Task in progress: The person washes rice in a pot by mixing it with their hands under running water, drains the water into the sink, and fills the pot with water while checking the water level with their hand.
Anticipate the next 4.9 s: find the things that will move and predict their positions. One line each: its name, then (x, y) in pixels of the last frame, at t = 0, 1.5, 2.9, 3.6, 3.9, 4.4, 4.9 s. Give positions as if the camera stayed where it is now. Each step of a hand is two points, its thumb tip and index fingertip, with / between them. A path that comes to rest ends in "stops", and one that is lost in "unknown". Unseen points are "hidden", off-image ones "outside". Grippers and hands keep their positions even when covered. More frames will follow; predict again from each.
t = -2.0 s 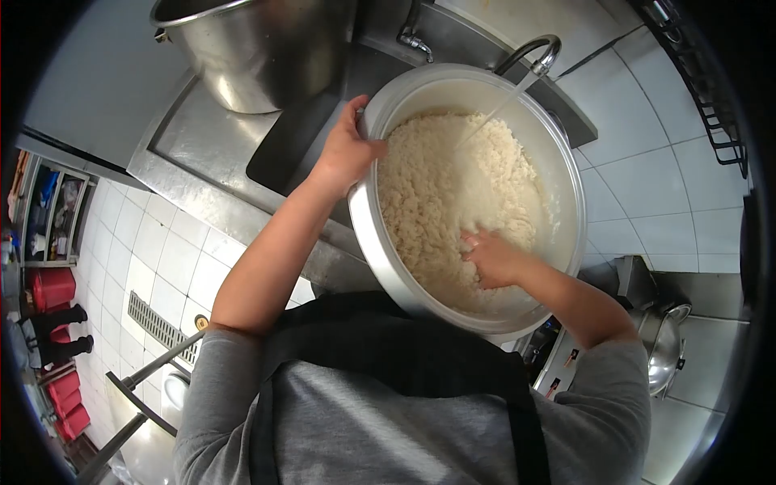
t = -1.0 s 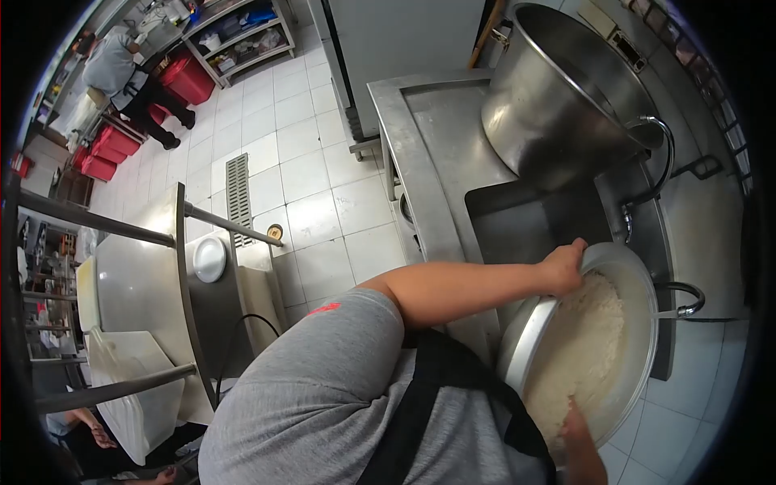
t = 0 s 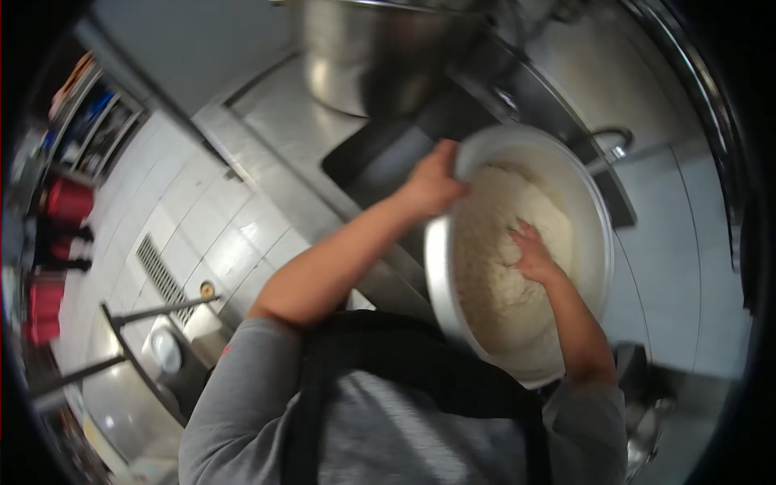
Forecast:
right hand: (511, 266)/(511, 231) (513, 240)/(491, 236) (468, 239)/(471, 234) (499, 278)/(483, 285) (535, 221)/(521, 212) (500, 241)/(501, 212) (472, 316)/(474, 293)

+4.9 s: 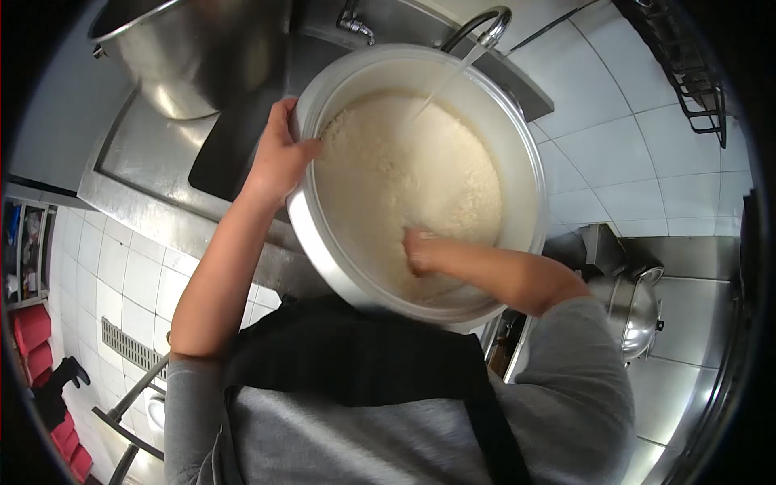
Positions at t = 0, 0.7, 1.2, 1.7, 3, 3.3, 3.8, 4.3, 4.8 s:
large metal pot of rice: (417, 187) (417, 193) (415, 191) (411, 187) (412, 185) (411, 183) (387, 185) (413, 188) (423, 179)
left hand: (318, 145)/(307, 103) (321, 145)/(308, 105) (320, 145)/(309, 105) (319, 147)/(309, 104) (318, 143)/(298, 104) (317, 147)/(302, 106) (317, 149)/(291, 109) (319, 148)/(299, 104) (320, 149)/(307, 103)
right hand: (400, 263)/(394, 238) (451, 188)/(452, 201) (425, 149)/(412, 150) (388, 165)/(384, 134) (442, 215)/(434, 225) (376, 163)/(359, 165) (423, 123)/(422, 118) (442, 234)/(428, 194) (351, 202)/(356, 193)

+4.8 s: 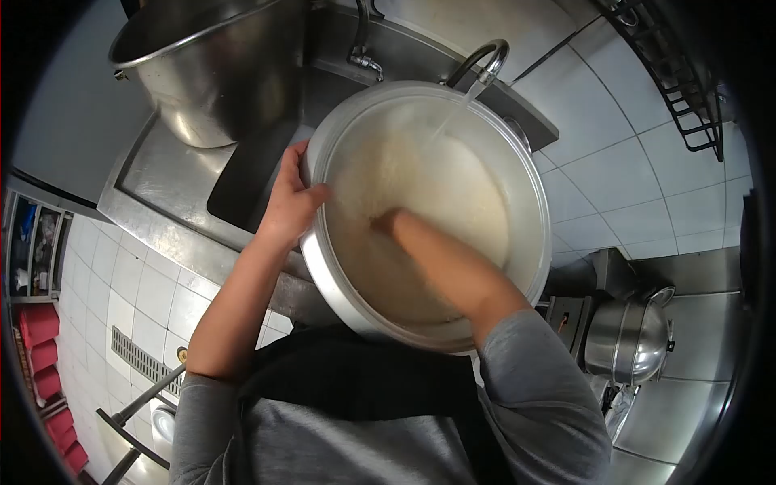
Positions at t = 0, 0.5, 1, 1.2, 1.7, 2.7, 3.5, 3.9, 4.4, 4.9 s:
right hand: (361, 235)/(366, 226) (453, 246)/(447, 258) (426, 183)/(422, 186) (435, 159)/(441, 159) (447, 268)/(438, 248) (460, 236)/(457, 241) (422, 152)/(427, 152) (425, 237)/(411, 200) (386, 272)/(390, 262) (457, 191)/(460, 192)

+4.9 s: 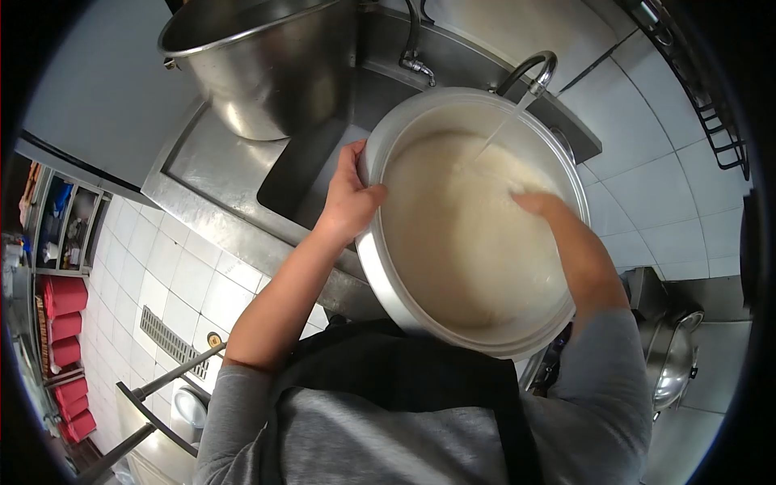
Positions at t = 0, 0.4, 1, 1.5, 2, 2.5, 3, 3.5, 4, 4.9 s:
large metal pot of rice: (474, 223) (476, 226) (476, 219) (477, 226) (485, 221) (489, 231) (494, 232) (449, 218) (336, 229) (329, 242)
left hand: (385, 188)/(372, 146) (383, 188)/(371, 146) (385, 189)/(369, 145) (384, 188)/(369, 147) (386, 189)/(372, 143) (387, 190)/(375, 149) (386, 189)/(380, 172) (292, 171)/(293, 153) (137, 200)/(142, 176) (120, 217)/(124, 196)
right hand: (504, 198)/(506, 200) (464, 254)/(447, 268) (459, 167)/(466, 159) (487, 291)/(476, 266) (444, 143)/(444, 142) (500, 120)/(492, 123) (581, 193)/(591, 180) (561, 188)/(553, 187) (474, 156)/(463, 158) (449, 158)/(437, 168)

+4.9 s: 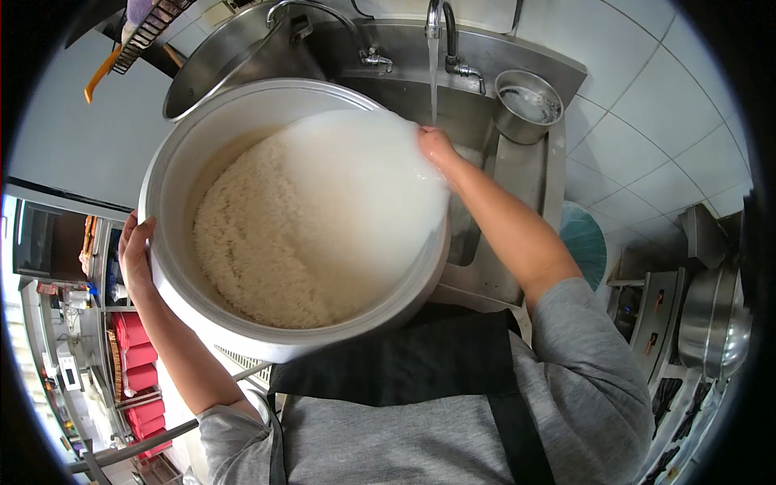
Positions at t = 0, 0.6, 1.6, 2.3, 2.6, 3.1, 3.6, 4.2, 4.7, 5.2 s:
left hand: (145, 220)/(149, 210) (133, 221)/(139, 211) (136, 207)/(138, 201) (138, 201)/(143, 189) (139, 198)/(143, 186) (141, 197)/(142, 186) (140, 196)/(144, 183) (141, 197)/(146, 181) (142, 195)/(147, 179) (141, 211)/(145, 194)
right hand: (413, 129)/(408, 140) (408, 136)/(399, 145) (409, 137)/(398, 148) (419, 145)/(406, 153) (422, 151)/(409, 156) (425, 149)/(412, 156) (425, 148)/(414, 159) (425, 154)/(409, 159) (422, 156)/(405, 161) (428, 153)/(411, 157)

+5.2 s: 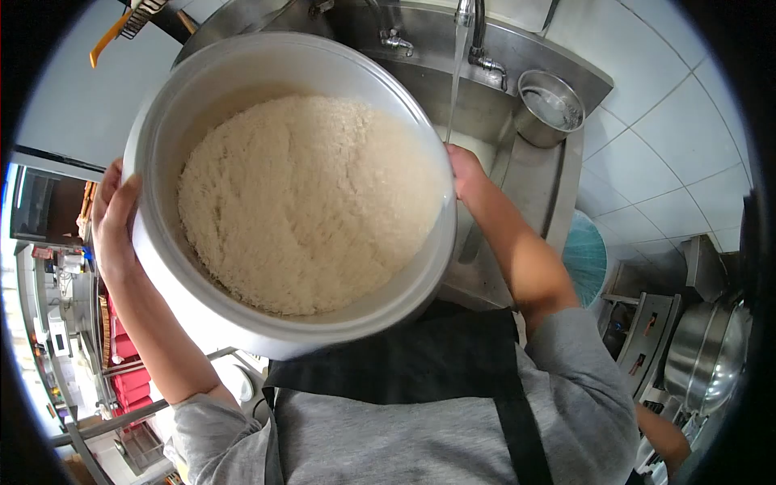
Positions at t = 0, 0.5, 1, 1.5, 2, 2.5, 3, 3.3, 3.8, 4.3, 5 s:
large metal pot of rice: (289, 195) (401, 175) (458, 184) (453, 178) (456, 169) (456, 169) (456, 169) (460, 178) stops
left hand: (133, 178)/(140, 160) (246, 142)/(250, 142) (341, 101)/(335, 106) (346, 97)/(343, 101) (338, 84)/(333, 72) (405, 62)/(416, 57) (418, 25)/(425, 22) (446, 38)/(458, 52) (567, 186)/(569, 186) (458, 216)/(481, 218) (510, 118)/(503, 111)
right hand: (443, 143)/(424, 145) (581, 145)/(548, 147) (620, 209)/(593, 203) (592, 181)/(611, 163) (430, 67)/(429, 79) (493, 139)/(494, 121) (537, 125)/(538, 117) (591, 140)/(592, 136) (600, 144)/(598, 139) stops

